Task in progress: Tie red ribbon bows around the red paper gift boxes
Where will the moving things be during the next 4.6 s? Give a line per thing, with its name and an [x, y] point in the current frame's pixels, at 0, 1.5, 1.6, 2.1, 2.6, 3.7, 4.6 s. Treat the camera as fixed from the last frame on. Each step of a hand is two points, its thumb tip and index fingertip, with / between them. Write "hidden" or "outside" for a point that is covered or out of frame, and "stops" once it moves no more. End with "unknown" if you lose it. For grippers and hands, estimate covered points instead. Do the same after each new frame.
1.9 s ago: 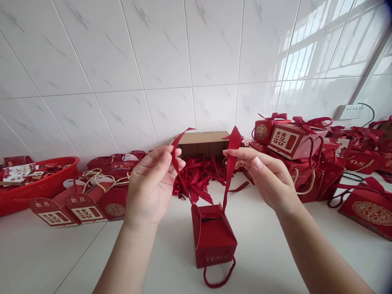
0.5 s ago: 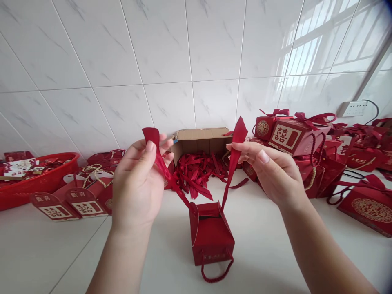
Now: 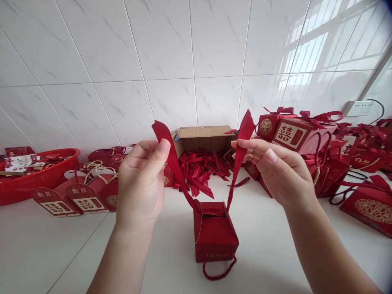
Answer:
red satin ribbon: [237, 166] [216, 177] [213, 182] [205, 179] [211, 216] [214, 216] [229, 211]
left hand: [167, 142]/[162, 145] [218, 175]/[204, 160] [216, 181]/[208, 161] [202, 166]/[203, 160] [139, 217]/[145, 201] [201, 214]/[185, 225] [228, 218]/[224, 212]
right hand: [266, 151]/[245, 143] [220, 180]/[208, 177] [221, 176]/[211, 181] [225, 174]/[211, 178] [291, 213]/[287, 216] [232, 216]/[236, 223] [240, 208]/[234, 210]

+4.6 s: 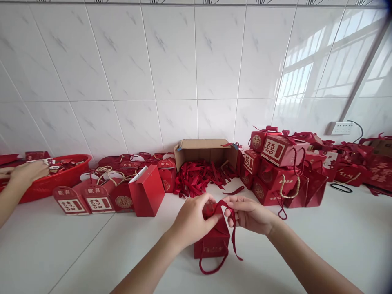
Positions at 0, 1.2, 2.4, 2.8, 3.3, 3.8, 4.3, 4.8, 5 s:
red satin ribbon: [220, 208] [204, 213] [210, 209] [212, 209] [213, 210] [212, 208] [213, 219] [210, 225] [209, 222]
left hand: [219, 214]/[216, 209] [200, 211]/[190, 227] [209, 207]/[206, 213] [210, 212]/[208, 217] [210, 210]/[204, 217] [210, 212]/[210, 210] [209, 215]/[211, 218] [205, 218]/[210, 222] [204, 217]/[208, 220]
right hand: [229, 205]/[225, 207] [211, 205]/[213, 212] [213, 206]/[214, 216] [216, 209]/[212, 210] [214, 213]/[212, 220] [213, 211]/[208, 214] [220, 215]/[217, 205] [221, 221]/[216, 220] [227, 218]/[208, 216]

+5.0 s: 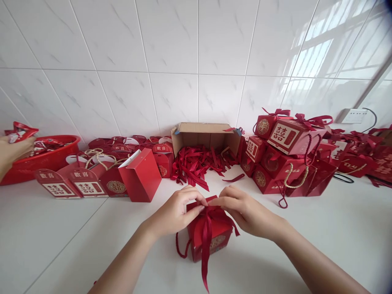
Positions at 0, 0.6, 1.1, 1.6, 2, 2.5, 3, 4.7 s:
small red gift box with rope handle: [209, 231] [205, 232] [203, 239] [208, 235] [210, 235] [211, 237] stops
red satin ribbon: [207, 212] [205, 216] [204, 218] [209, 218] [214, 216] [215, 216] [215, 213] [217, 218]
left hand: [202, 207]/[206, 210] [201, 204]/[198, 214] [207, 213]/[200, 218] [213, 206]/[203, 215] [216, 211]/[204, 216] [219, 221]/[211, 213] [215, 211]/[213, 211] [218, 218]/[201, 218]
right hand: [227, 208]/[207, 206] [224, 216]/[200, 223] [221, 217]/[200, 222] [226, 212]/[214, 218] [225, 201]/[231, 197] [229, 197]/[234, 198] [225, 201]/[234, 212] [227, 202]/[233, 212]

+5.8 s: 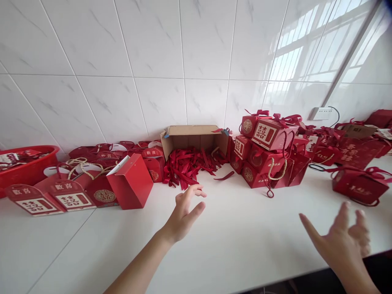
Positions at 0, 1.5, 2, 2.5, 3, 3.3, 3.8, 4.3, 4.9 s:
red satin ribbon: hidden [207, 174] [195, 195] [220, 182] [278, 167] [261, 171] [236, 177] stops
dark red handle strap: [225, 177] [225, 177] [225, 177] [225, 177] [225, 177] [225, 177] [219, 184] [216, 188] [190, 185]
left hand: [205, 202]/[204, 190] [200, 213]/[200, 208] [194, 194]/[197, 189] [177, 185]/[179, 193] [189, 189]/[188, 201] [193, 191]/[191, 204] [197, 194]/[195, 206] [200, 197]/[198, 210] [189, 189]/[190, 188]
right hand: [301, 212]/[352, 202] [204, 176]/[205, 172] [202, 196]/[194, 196] [236, 183]/[256, 189] [266, 137]/[261, 140] [249, 132]/[253, 121] [203, 178]/[203, 174] [208, 177]/[208, 174] [195, 178]/[191, 178]

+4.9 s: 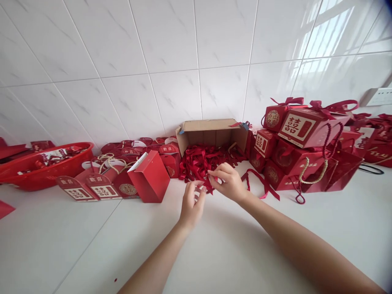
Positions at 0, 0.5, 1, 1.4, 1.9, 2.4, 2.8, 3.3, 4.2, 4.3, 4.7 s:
dark red handle strap: [205, 183] [207, 203] [212, 204] [206, 203] [206, 201] [205, 205] [220, 177] [237, 168] [235, 170] [234, 170] [226, 169]
plain red tapered gift box: [149, 177] [149, 177] [149, 177] [149, 177] [149, 177] [153, 177] [187, 163] [225, 164] [233, 171] [234, 171] [229, 176]
left hand: [204, 188]/[205, 186] [203, 190]/[205, 193] [203, 189]/[203, 196] [201, 190]/[201, 198] [200, 190]/[199, 187] [155, 161]/[144, 162] [186, 151]/[175, 142] [222, 146]/[188, 119] [227, 149]/[220, 149] [229, 151]/[223, 152] [224, 147]/[214, 153]
right hand: [211, 176]/[206, 175] [205, 189]/[201, 189] [206, 190]/[202, 188] [206, 193]/[205, 191] [206, 192]/[205, 189] [205, 198]/[205, 195] [224, 171]/[222, 169] [240, 158]/[241, 157] [242, 172]/[243, 176] [244, 172]/[246, 176] [241, 175]/[244, 181]

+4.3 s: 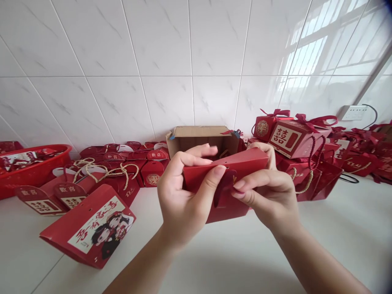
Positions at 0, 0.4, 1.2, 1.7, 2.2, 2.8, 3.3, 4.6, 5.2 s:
dark red handle strap: [224, 186] [216, 185] [234, 210] [233, 201] [230, 205] [240, 205] [240, 185] [219, 226] [219, 224]
plain red tapered gift box: [224, 186] [219, 191] [221, 184] [229, 189] [230, 189] [228, 195] [238, 187] [232, 192] [237, 190]
left hand: [219, 166]/[213, 167] [214, 161]/[203, 167] [222, 171]/[212, 172] [230, 178]/[223, 177] [230, 180]/[226, 178] [237, 187]/[232, 185] [252, 193]/[227, 166] [224, 199]/[229, 197] [224, 204]/[232, 192]
right hand: [235, 190]/[237, 195] [232, 194]/[234, 202] [240, 193]/[231, 196] [243, 181]/[236, 185] [239, 187]/[243, 183] [247, 181]/[257, 172] [249, 173]/[272, 172] [235, 210]/[251, 213] [238, 209]/[257, 212]

